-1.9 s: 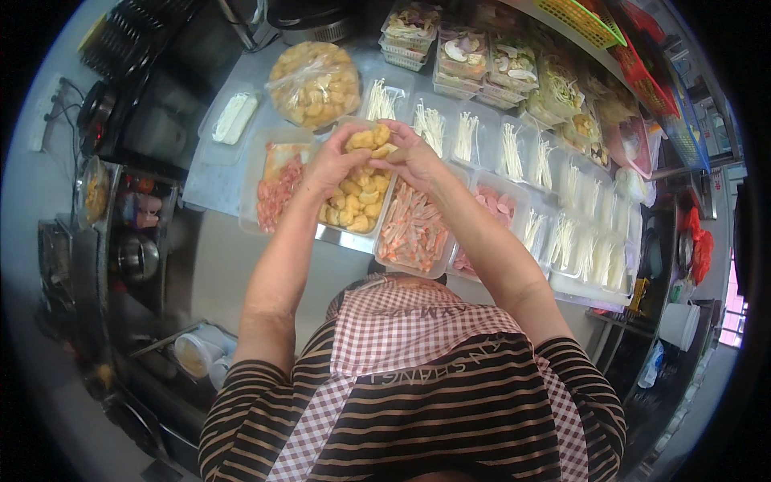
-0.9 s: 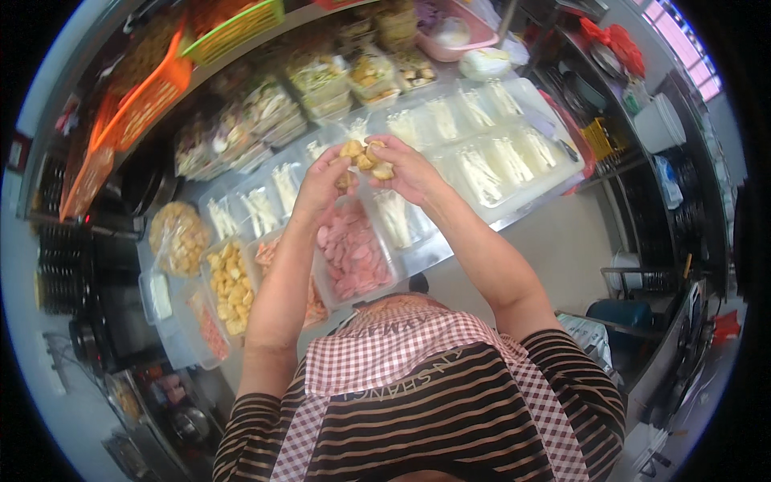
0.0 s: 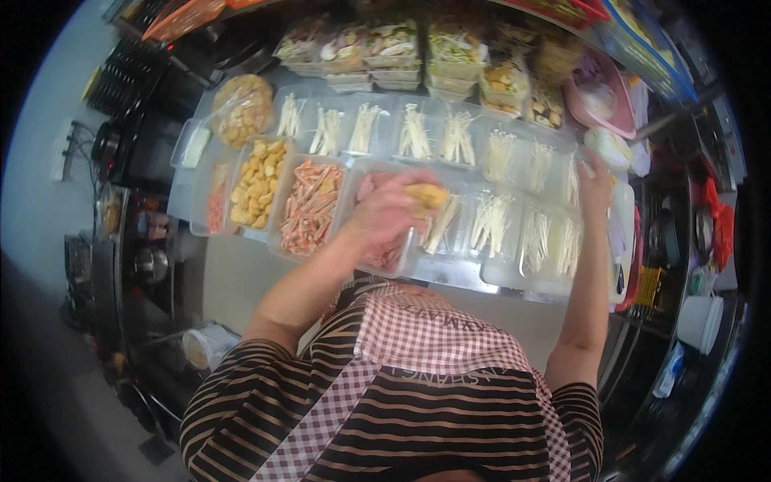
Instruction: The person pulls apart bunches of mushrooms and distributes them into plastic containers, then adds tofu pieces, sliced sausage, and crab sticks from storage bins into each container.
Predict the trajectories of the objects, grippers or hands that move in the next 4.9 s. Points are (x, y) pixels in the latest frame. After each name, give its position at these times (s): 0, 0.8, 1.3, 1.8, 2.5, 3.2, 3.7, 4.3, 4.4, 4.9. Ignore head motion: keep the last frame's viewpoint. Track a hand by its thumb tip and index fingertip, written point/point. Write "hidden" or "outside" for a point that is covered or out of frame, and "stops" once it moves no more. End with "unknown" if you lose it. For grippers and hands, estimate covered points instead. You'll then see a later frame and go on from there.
handful of tofu puffs: hidden hidden (251, 171) (390, 155) (582, 187) (579, 181) stops
handful of tofu puffs: hidden hidden hidden hidden hidden hidden (259, 177) (262, 161) (276, 153) (427, 153)
left hand: (414, 200)/(432, 181) (271, 193)/(271, 183) (262, 174)/(259, 166) (392, 177)/(396, 143) (512, 197)/(518, 175) (266, 216)/(255, 180) (262, 186)/(257, 166) (255, 176)/(257, 149) (265, 168)/(271, 139) (425, 156)/(443, 136)
right hand: (579, 164)/(585, 149) (295, 163)/(291, 159) (260, 155)/(259, 156) (401, 152)/(399, 137) (578, 179)/(589, 170) (272, 196)/(259, 180) (269, 192)/(260, 169) (283, 169)/(266, 141) (299, 156)/(284, 131) (514, 134)/(514, 130)

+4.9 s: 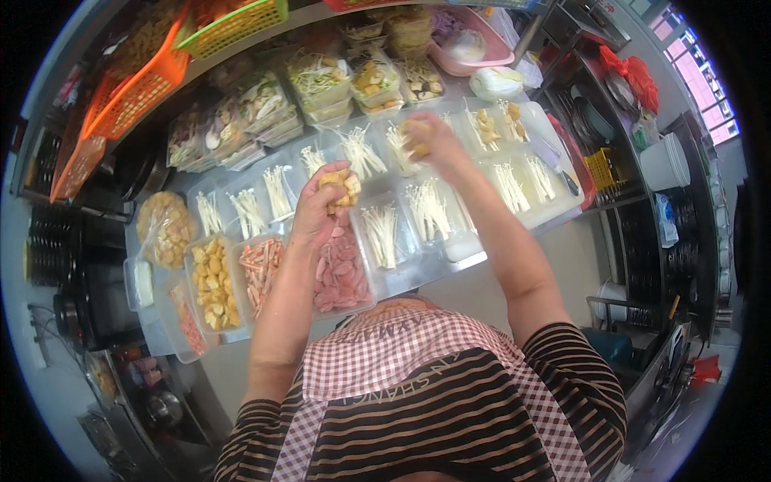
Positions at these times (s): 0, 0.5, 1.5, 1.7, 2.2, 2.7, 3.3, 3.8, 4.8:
handful of tofu puffs: (341, 187) (404, 149) stops
handful of tofu puffs: hidden hidden hidden hidden hidden hidden (231, 276) (249, 272) (368, 148)
left hand: (341, 190)/(347, 164) (399, 157)/(402, 128) (405, 118)/(381, 103) (314, 156)/(295, 136) (187, 350)/(181, 345) (217, 304)/(200, 292) (214, 293)/(208, 279) (231, 288)/(212, 262) (219, 301)/(217, 293)
right hand: (407, 126)/(406, 121) (410, 118)/(395, 128) (424, 123)/(433, 103) (456, 118)/(457, 100) (418, 127)/(417, 119) (219, 277)/(209, 264) (213, 269)/(215, 274) (230, 266)/(232, 267) (396, 132)/(396, 129)

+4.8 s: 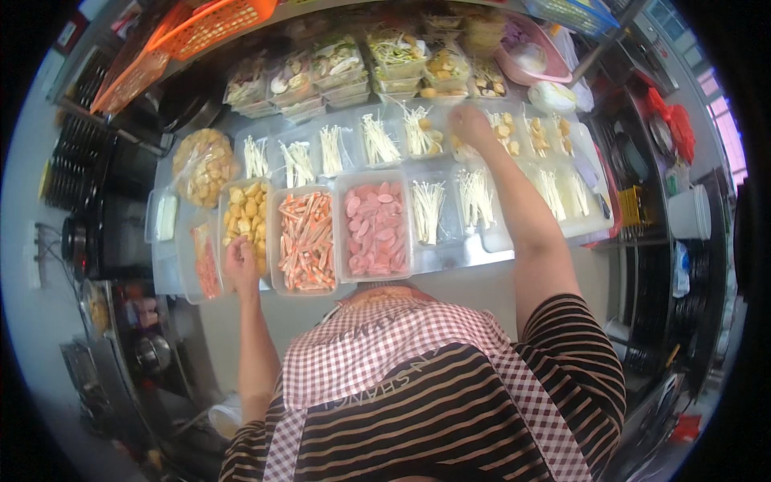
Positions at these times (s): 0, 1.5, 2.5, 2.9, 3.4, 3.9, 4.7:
left hand: (245, 245)/(244, 237) (234, 245)/(233, 236) (241, 247)/(241, 240) (240, 246)/(240, 238) (241, 246)/(240, 239) (232, 241)/(229, 232) (246, 221)/(240, 212)
right hand: (456, 120)/(455, 118) (417, 113)/(421, 116) (428, 118)/(420, 116) (426, 117)/(422, 108) (418, 117)/(422, 117) (367, 123)/(359, 113) (253, 212)/(248, 203)

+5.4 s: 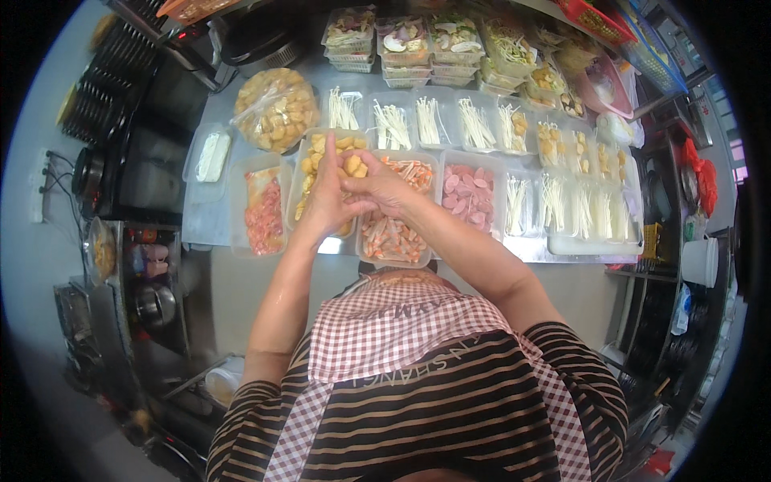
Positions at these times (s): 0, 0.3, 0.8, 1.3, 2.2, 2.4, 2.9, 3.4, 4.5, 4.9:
handful of tofu puffs: (353, 166) (362, 163) (463, 115) (475, 124) stops
handful of tofu puffs: hidden hidden hidden hidden (345, 165) (346, 163) (392, 145) (437, 120) stops
left hand: (371, 201)/(330, 136) (372, 202)/(337, 141) (306, 202)/(298, 170) (343, 196)/(330, 169) (327, 178)/(325, 162) (331, 176)/(328, 162) (367, 153)/(365, 145) (299, 180)/(296, 175) (296, 171)/(294, 166) (302, 195)/(297, 182)
right hand: (342, 179)/(339, 159) (358, 174)/(354, 152) (445, 123)/(448, 102) (359, 190)/(352, 177) (349, 182)/(336, 149) (350, 182)/(338, 152) (384, 157)/(385, 132) (353, 159)/(343, 142) (339, 162)/(338, 158) (343, 160)/(344, 142)

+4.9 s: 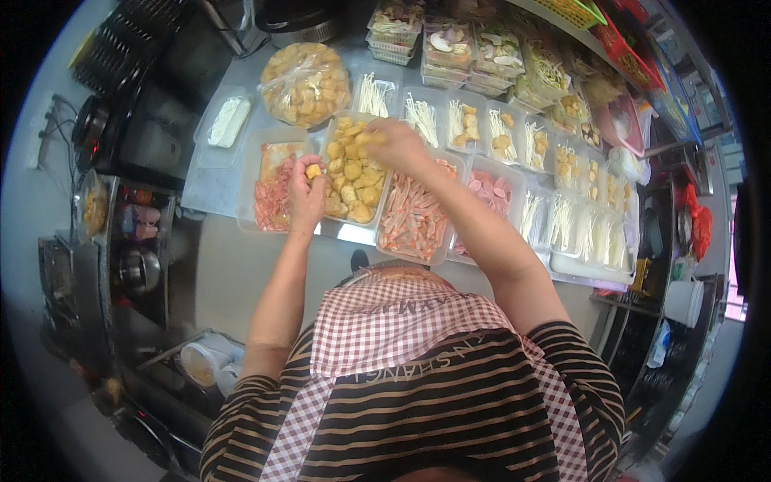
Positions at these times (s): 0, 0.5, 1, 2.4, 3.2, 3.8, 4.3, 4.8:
handful of tofu puffs: (371, 140) (425, 119) stops
handful of tofu puffs: hidden hidden (362, 152) (381, 87) stops
handful of tofu puffs: hidden hidden hidden hidden (339, 154) (489, 156) (570, 209) (564, 223)
left hand: (324, 175)/(321, 160) (367, 184)/(358, 171) (343, 149)/(351, 143) (343, 190)/(344, 181) (331, 193)/(332, 177) (340, 194)/(336, 177) (331, 175)/(323, 165) (315, 175)/(308, 164)
right hand: (372, 146)/(375, 129) (381, 155)/(377, 145) (379, 135)/(372, 132) (417, 113)/(419, 109) (334, 163)/(331, 146) (488, 149)/(486, 141) (568, 207)/(567, 200) (576, 224)/(581, 213)

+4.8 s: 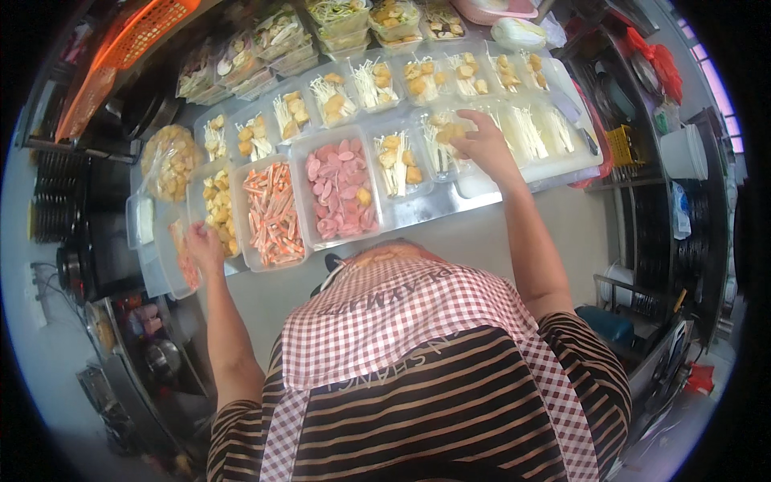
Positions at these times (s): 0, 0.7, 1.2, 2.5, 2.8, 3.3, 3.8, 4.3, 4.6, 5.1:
clear plastic bin of tofu puffs: (217, 212) (217, 212) (217, 212) (198, 205) (184, 206) (310, 136) (389, 130) (421, 118) (438, 119) (456, 124)
handful of tofu puffs: hidden hidden hidden (189, 181) (457, 99) (519, 133) (519, 133) (519, 133) (519, 133) hidden
left hand: (209, 230)/(201, 224) (209, 230)/(202, 223) (215, 261)/(223, 261) (213, 252)/(210, 228) (195, 258)/(192, 232) (304, 211)/(297, 178) (376, 203)/(361, 171) (408, 181)/(382, 149) (431, 176)/(396, 142) (437, 176)/(421, 150)
right hand: (456, 135)/(457, 119) (361, 200)/(358, 191) (506, 127)/(511, 115) (191, 190)/(187, 179) (442, 101)/(447, 88) (529, 120)/(532, 121) (490, 135)/(491, 128) (536, 106)/(544, 96) (459, 147)/(444, 114) (476, 121)/(466, 106)

